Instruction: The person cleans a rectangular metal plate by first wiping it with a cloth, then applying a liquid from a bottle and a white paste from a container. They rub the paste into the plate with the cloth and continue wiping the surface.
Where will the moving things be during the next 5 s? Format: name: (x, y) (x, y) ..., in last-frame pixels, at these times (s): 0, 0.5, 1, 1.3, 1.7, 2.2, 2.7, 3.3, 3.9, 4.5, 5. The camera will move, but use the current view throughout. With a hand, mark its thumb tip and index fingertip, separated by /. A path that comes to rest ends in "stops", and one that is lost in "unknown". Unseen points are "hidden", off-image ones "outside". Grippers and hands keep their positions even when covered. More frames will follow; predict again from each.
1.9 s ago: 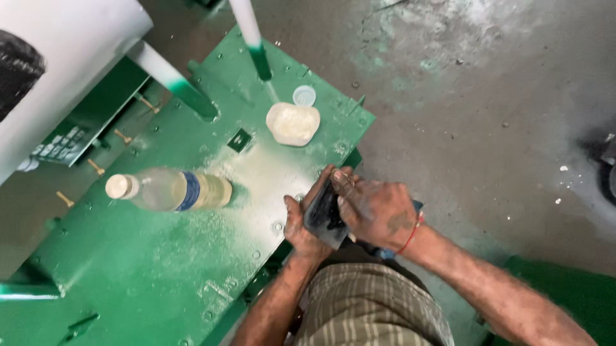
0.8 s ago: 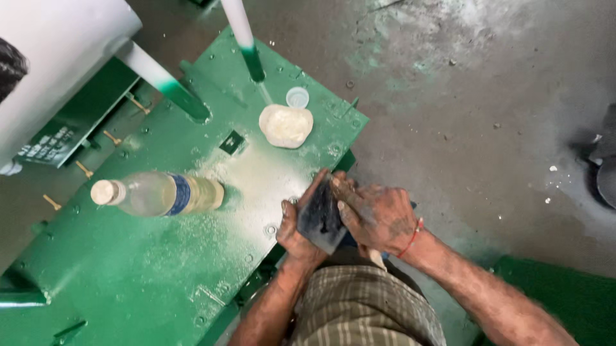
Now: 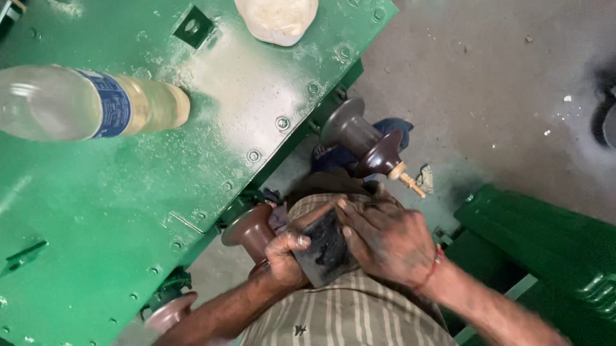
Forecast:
dark rectangular metal plate: (324, 250) (327, 242) (316, 240) (310, 197) (310, 161) (310, 144) (313, 147) (297, 133) (296, 142) (294, 147) (285, 127)
brown patterned cloth: (371, 203) (378, 204) (378, 195) (375, 193) (347, 144) (344, 122) (353, 161) (376, 139) (320, 133) (316, 104) (307, 130)
left hand: (296, 238)/(345, 201) (293, 243)/(344, 202) (285, 242)/(331, 195) (277, 210)/(311, 150) (272, 176)/(299, 99) (290, 169)/(291, 68) (284, 171)/(292, 74) (218, 142)/(283, 71) (278, 165)/(298, 86) (271, 162)/(303, 88) (247, 147)/(273, 60)
right hand: (352, 240)/(343, 209) (356, 239)/(346, 208) (355, 242)/(345, 212) (333, 233)/(318, 199) (327, 198)/(322, 167) (326, 169)/(323, 136) (370, 107)/(354, 100) (374, 120)/(381, 98) (327, 128)/(317, 100) (325, 141)/(312, 113) (321, 132)/(314, 121)

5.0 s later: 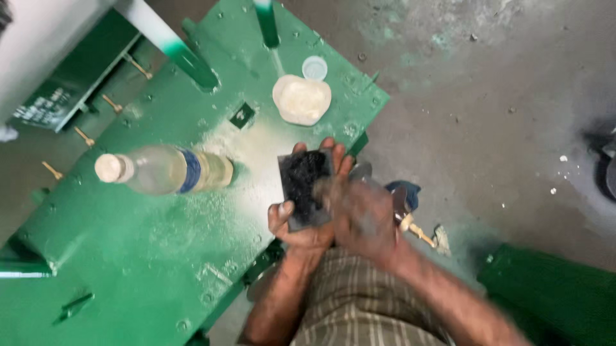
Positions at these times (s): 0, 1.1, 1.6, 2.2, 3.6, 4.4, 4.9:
dark rectangular metal plate: (308, 188) (316, 188) (326, 187) (351, 230) (375, 251) (349, 257) (344, 290)
brown patterned cloth: (324, 190) (366, 234) (328, 220) (338, 263) hidden (408, 262) (378, 265)
left hand: (281, 203)/(298, 141) (288, 192)/(320, 149) (301, 187)/(335, 154) (324, 233)/(360, 212) (355, 258)/(375, 258) (325, 258)/(345, 212) (305, 251)/(342, 227)
right hand: (335, 192)/(330, 184) (366, 210)/(355, 198) (341, 224)/(335, 215) (351, 269)/(335, 254) (358, 259)/(348, 252) (405, 258)/(403, 252) (363, 263)/(366, 251)

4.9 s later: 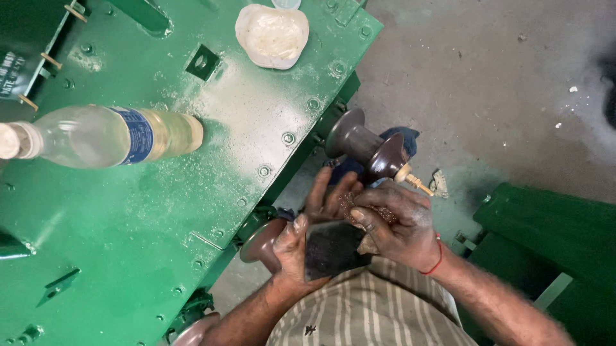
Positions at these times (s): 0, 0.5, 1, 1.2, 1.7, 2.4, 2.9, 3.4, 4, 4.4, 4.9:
dark rectangular metal plate: (335, 249) (337, 248) (339, 249) (342, 251) (339, 249) (339, 255) (337, 258) (336, 257) (341, 257) (354, 261) (345, 264)
brown patterned cloth: (371, 221) (361, 219) (381, 190) (380, 190) (377, 194) (382, 196) (382, 192) (381, 193) (379, 196) (378, 197) (382, 184)
left hand: (290, 213)/(331, 183) (310, 231)/(355, 198) (317, 238)/(364, 206) (315, 237)/(363, 216) (313, 240)/(356, 208) (311, 243)/(362, 213) (309, 239)/(361, 214) (313, 236)/(361, 222) (322, 216)/(364, 222) (321, 206)/(377, 234) (316, 211)/(377, 219)
right hand: (355, 220)/(358, 208) (361, 232)/(359, 220) (370, 229)/(365, 217) (368, 229)/(363, 220) (361, 225)/(357, 218) (370, 227)/(364, 220) (366, 230)/(357, 221) (365, 236)/(363, 227) (373, 243)/(359, 236) (370, 245)/(351, 234) (366, 251)/(342, 246)

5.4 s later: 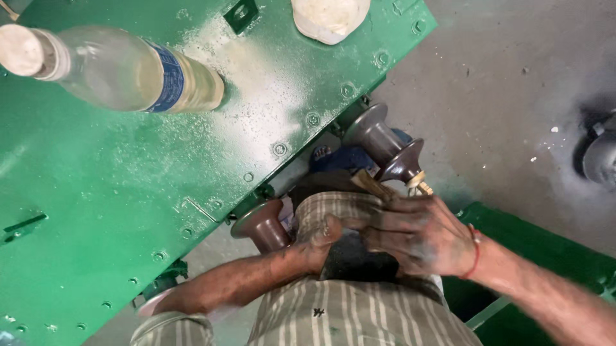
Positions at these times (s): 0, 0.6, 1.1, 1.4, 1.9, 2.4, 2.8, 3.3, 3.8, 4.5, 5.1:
dark rectangular metal plate: (358, 258) (357, 258) (351, 262) (347, 263) (353, 247) (345, 261) (343, 259) (338, 254) (360, 224) (343, 160) (341, 151)
brown patterned cloth: (375, 188) (405, 193) (376, 187) (403, 192) (394, 221) (415, 217) (400, 208) (398, 205) (412, 229) (337, 182) (356, 126)
left hand: (335, 212)/(391, 236) (329, 213)/(387, 234) (327, 220)/(384, 229) (321, 222)/(379, 224) (341, 234)/(390, 212) (328, 248)/(372, 229) (320, 255)/(369, 228) (322, 249)/(366, 226) (332, 212)/(368, 159) (313, 168)/(349, 107) (307, 156)/(342, 92)
right hand: (385, 255)/(363, 238) (385, 258)/(363, 236) (368, 246)/(346, 234) (387, 255)/(373, 243) (402, 230)/(399, 218) (379, 241)/(381, 233) (378, 244)/(379, 231) (370, 235)/(373, 227) (415, 223)/(423, 218) (348, 177)/(333, 166) (357, 158)/(349, 140)

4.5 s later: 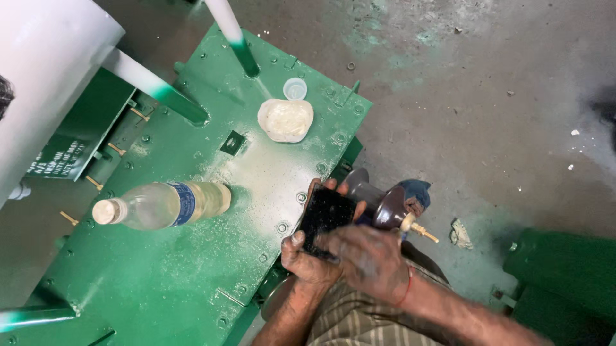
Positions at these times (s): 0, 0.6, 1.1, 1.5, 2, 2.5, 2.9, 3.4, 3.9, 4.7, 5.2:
dark rectangular metal plate: (325, 223) (320, 216) (308, 207) (320, 208) (341, 230) (360, 251) (357, 256) (363, 264) (355, 267) (362, 267) (362, 264)
brown patterned cloth: (327, 242) (326, 194) (326, 210) (326, 248) (330, 266) (324, 279) (330, 285) (337, 292) (344, 298) (335, 296) (342, 298)
left hand: (299, 235)/(321, 182) (291, 227)/(310, 173) (274, 228)/(288, 165) (276, 220)/(295, 168) (296, 216)/(339, 194) (324, 241)/(372, 232) (319, 235)/(361, 228) (330, 239)/(371, 233) (327, 241)/(371, 240) (339, 243)/(378, 243) (321, 237)/(373, 238)
right hand: (337, 235)/(318, 229) (337, 218)/(323, 206) (335, 223)/(320, 216) (349, 261)/(329, 249) (346, 272)/(325, 260) (345, 292)/(326, 273) (353, 304)/(333, 284) (364, 314)/(338, 294) (359, 327)/(334, 301) (356, 310)/(339, 297) (357, 303)/(342, 293)

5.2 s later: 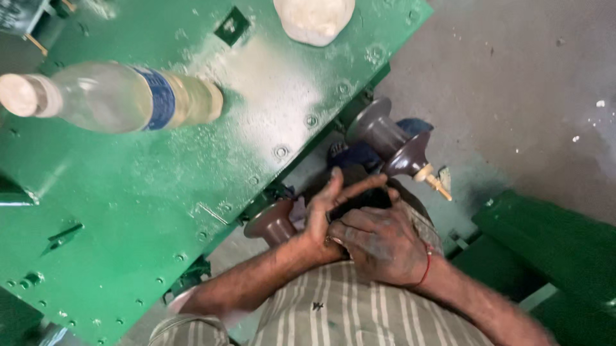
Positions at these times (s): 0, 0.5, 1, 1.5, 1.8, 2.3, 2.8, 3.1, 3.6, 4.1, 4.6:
dark rectangular metal plate: (362, 205) (354, 193) (349, 175) (347, 162) (342, 141) (370, 124) (352, 126) (419, 110) (434, 134) (346, 148) (210, 203)
brown patterned cloth: (335, 236) (389, 243) (392, 185) (368, 158) (401, 169) (452, 186) (469, 177) (411, 190) (437, 193) (512, 147) (295, 47)
left hand: (323, 168)/(381, 180) (285, 168)/(374, 148) (296, 164)/(356, 128) (292, 157)/(358, 99) (300, 129)/(344, 86) (317, 109)/(370, 53) (325, 91)/(373, 61) (406, 81)/(408, 59) (418, 147)/(481, 85) (295, 135)/(357, 92) (151, 244)/(170, 152)
right hand: (349, 244)/(337, 233) (395, 232)/(392, 222) (371, 185)/(361, 175) (370, 176)/(370, 169) (355, 187)/(358, 172) (529, 161)/(508, 142) (548, 162)/(537, 120) (453, 155)/(456, 131) (486, 144)/(461, 135) (605, 118)/(587, 77) (283, 71)/(294, 55)

